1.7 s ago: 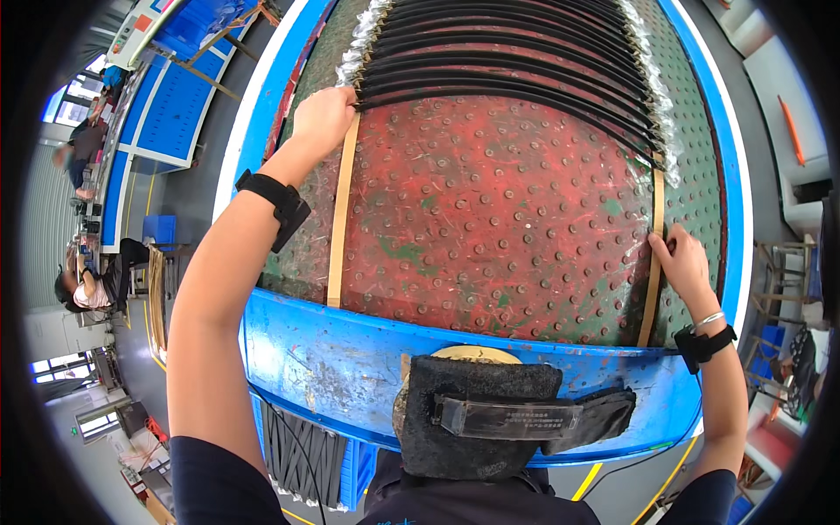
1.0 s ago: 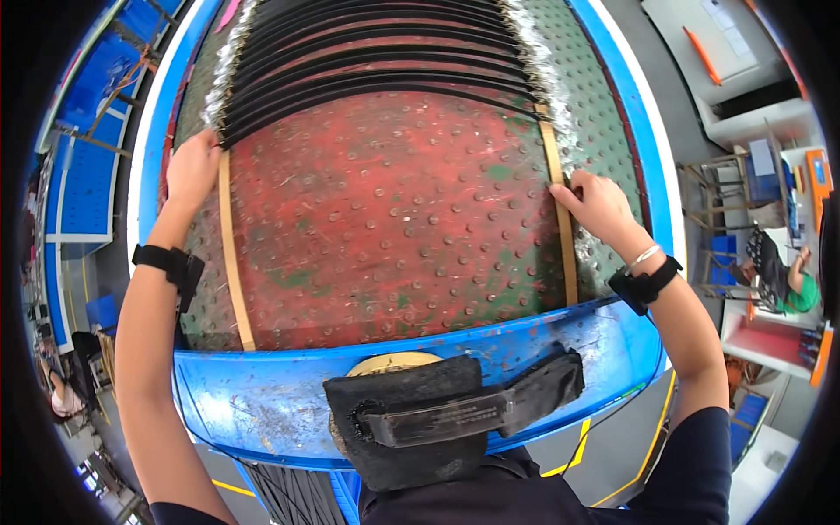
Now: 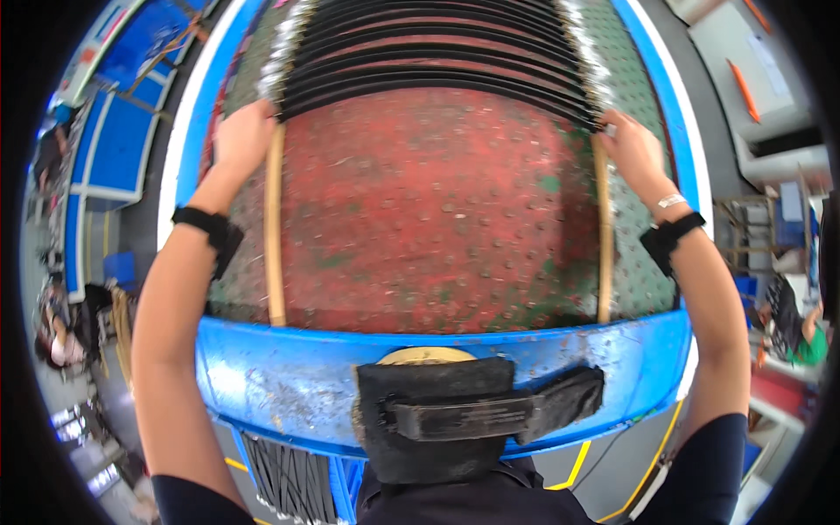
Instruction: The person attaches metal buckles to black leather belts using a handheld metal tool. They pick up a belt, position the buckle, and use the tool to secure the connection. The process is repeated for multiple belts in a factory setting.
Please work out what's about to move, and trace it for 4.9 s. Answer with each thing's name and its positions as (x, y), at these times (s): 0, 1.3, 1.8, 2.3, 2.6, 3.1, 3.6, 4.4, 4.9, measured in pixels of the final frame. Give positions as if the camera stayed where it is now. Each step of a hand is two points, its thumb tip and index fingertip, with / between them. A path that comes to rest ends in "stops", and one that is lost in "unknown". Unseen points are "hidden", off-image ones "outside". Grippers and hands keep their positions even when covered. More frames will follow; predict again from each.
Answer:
left hand: (266, 118)/(266, 116) (289, 318)/(263, 320) (287, 315)/(263, 321) (285, 314)/(266, 318) (289, 315)/(268, 319) (298, 303)/(278, 305) (294, 343)/(270, 304) (296, 378)/(272, 353) (289, 372)/(274, 353)
right hand: (606, 136)/(606, 122) (605, 196)/(621, 192) (598, 196)/(614, 200) (602, 194)/(613, 202) (596, 193)/(609, 201) (621, 269)/(637, 267) (635, 374)/(649, 358) (632, 380)/(646, 366) (634, 373)/(648, 357)

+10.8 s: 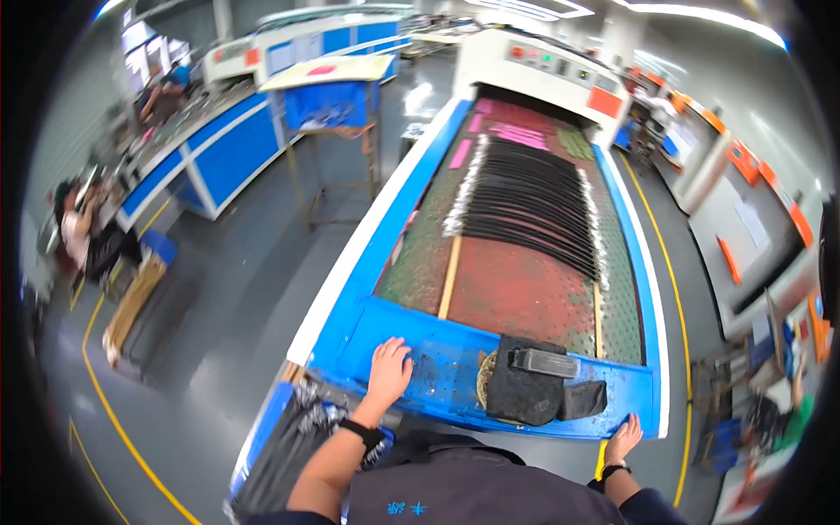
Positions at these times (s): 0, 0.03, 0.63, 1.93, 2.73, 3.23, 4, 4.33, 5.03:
black leather strap with metal clasps: hidden hidden (302, 462) (247, 446) (514, 383) (585, 394) (558, 416) (535, 436) (528, 446)
left hand: (408, 362)/(407, 350) (408, 362)/(407, 350) (321, 455)/(300, 441) (247, 441)/(245, 444) (529, 387)/(512, 386) (441, 447)/(437, 444) (489, 459)/(506, 438) (520, 458)/(511, 442) (505, 453)/(498, 449)
right hand: (626, 424)/(632, 415) (626, 424)/(633, 414) (623, 422)/(631, 415) (623, 429)/(628, 420) (574, 416)/(560, 371) (679, 360)/(659, 353) (591, 389)/(579, 383) (549, 450)/(541, 437) (549, 457)/(550, 451)

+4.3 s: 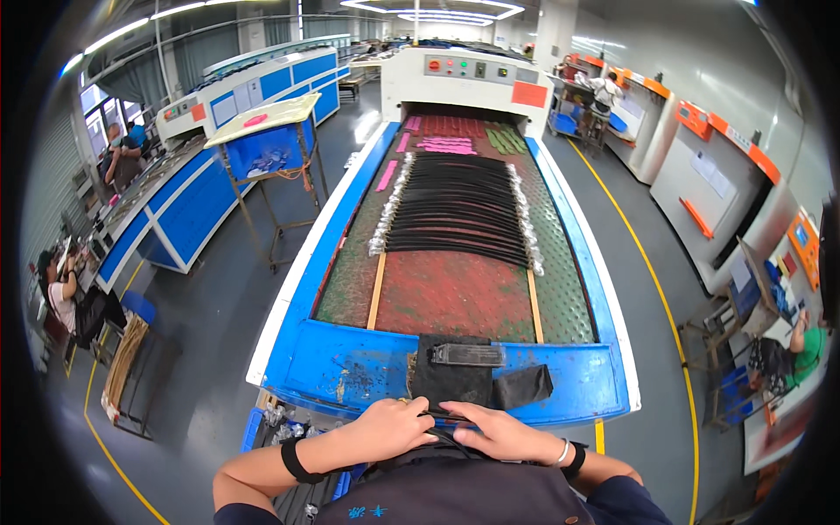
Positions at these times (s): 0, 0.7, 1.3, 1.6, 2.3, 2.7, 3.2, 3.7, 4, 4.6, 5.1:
black leather strap with metal clasps: (444, 420) (434, 429) (485, 385) (480, 390) (479, 387) (504, 391) (488, 433) (484, 433) (486, 431) (499, 422) (492, 438)
clear box applicator with metal roller: (467, 354) (467, 354) (467, 354) (464, 354) (487, 345) (541, 324) (491, 387) (487, 390) (490, 389) (534, 378) (510, 398)
left hand: (433, 442)/(424, 428) (407, 436)/(401, 432) (319, 410)/(329, 402) (312, 418)/(321, 410) (313, 408)/(323, 401) (342, 416)/(356, 407) (366, 439)/(378, 429) (375, 441)/(382, 430) (373, 437)/(383, 425) (370, 439)/(379, 423) (395, 442)/(389, 429)
right hand: (456, 433)/(451, 421) (458, 440)/(465, 434) (501, 361)/(507, 335) (495, 366)/(500, 342) (502, 343)/(507, 331) (609, 318)/(584, 282) (568, 390)/(560, 314) (558, 395)/(556, 318) (559, 397)/(560, 318) (605, 374)/(594, 314) (575, 393)/(573, 318)

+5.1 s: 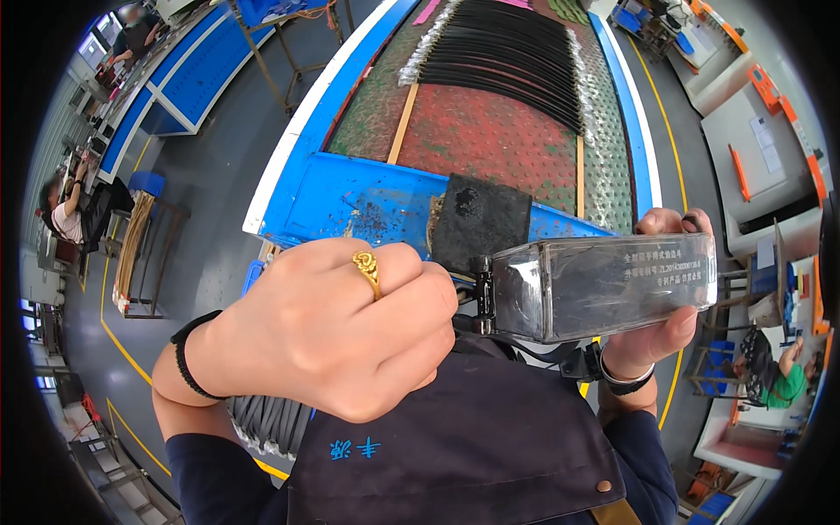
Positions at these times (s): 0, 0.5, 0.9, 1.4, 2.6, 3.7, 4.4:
black leather strap with metal clasps: (567, 349) (565, 331) (577, 277) (546, 257) (618, 241) (603, 259) (585, 315)
clear box applicator with metal roller: (597, 287) (607, 272) (615, 195) (497, 222) (511, 220) stops
left hand: (413, 331)/(406, 309) (412, 320)/(404, 297) (352, 302)/(357, 288) (308, 294)/(329, 264) (429, 299)/(459, 281) (437, 319)/(463, 301) (380, 289)/(409, 281)
right hand: (699, 313)/(677, 200) (697, 288)/(679, 200) (654, 215)/(650, 191) (534, 227)/(555, 211) (527, 362)/(541, 298) (536, 339)/(519, 271) (561, 283)/(565, 279)

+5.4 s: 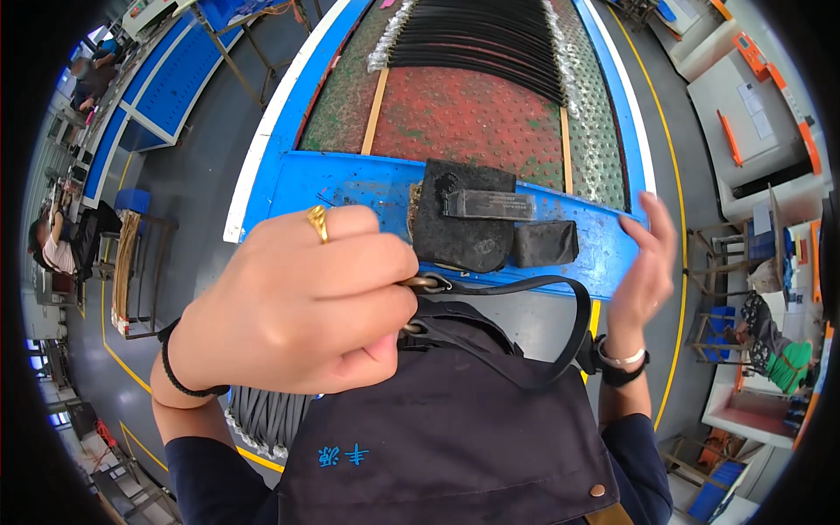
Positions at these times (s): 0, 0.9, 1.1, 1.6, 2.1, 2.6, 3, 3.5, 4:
black leather strap with metal clasps: (581, 315) (581, 319) (576, 323) (576, 317) (603, 331) (597, 325) (605, 326) (602, 321) (569, 110)
left hand: (356, 319)/(385, 310) (387, 340)/(402, 328) (393, 340)/(408, 329) (400, 337)/(412, 326) (375, 337)/(386, 326) (374, 340)/(400, 330) (400, 349)/(416, 336) (380, 338)/(400, 317) (310, 266)/(306, 263)
right hand: (645, 247)/(621, 217) (545, 394)/(506, 322) (536, 392)/(501, 324) (533, 377)/(504, 312) (570, 236)/(579, 218) (608, 275)/(580, 244) (555, 395)/(527, 322) (620, 236)/(605, 204) (533, 276)/(542, 259)

